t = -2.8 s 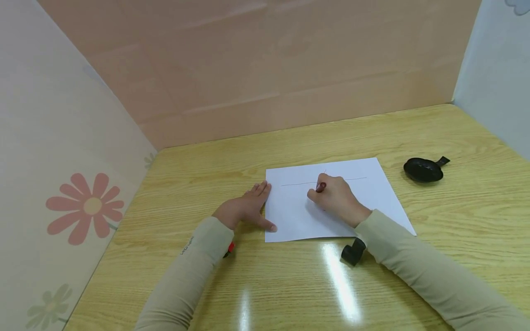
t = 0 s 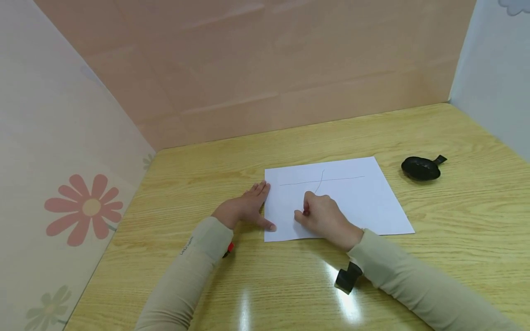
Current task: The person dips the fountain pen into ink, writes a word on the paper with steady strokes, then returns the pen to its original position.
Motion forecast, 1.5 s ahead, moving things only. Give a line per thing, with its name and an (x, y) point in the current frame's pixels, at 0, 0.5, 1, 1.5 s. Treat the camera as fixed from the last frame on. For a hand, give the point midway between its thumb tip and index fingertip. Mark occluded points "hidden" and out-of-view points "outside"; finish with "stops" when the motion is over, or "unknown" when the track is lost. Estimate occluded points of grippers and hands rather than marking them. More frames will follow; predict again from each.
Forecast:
dark red fountain pen: (306, 212) (303, 219) (298, 225) (294, 233)
right hand: (307, 214) (303, 220) (298, 226) (294, 232)

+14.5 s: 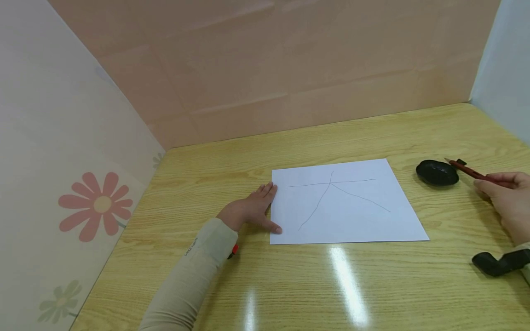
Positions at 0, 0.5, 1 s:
right hand: (494, 177) (486, 187) (488, 188)

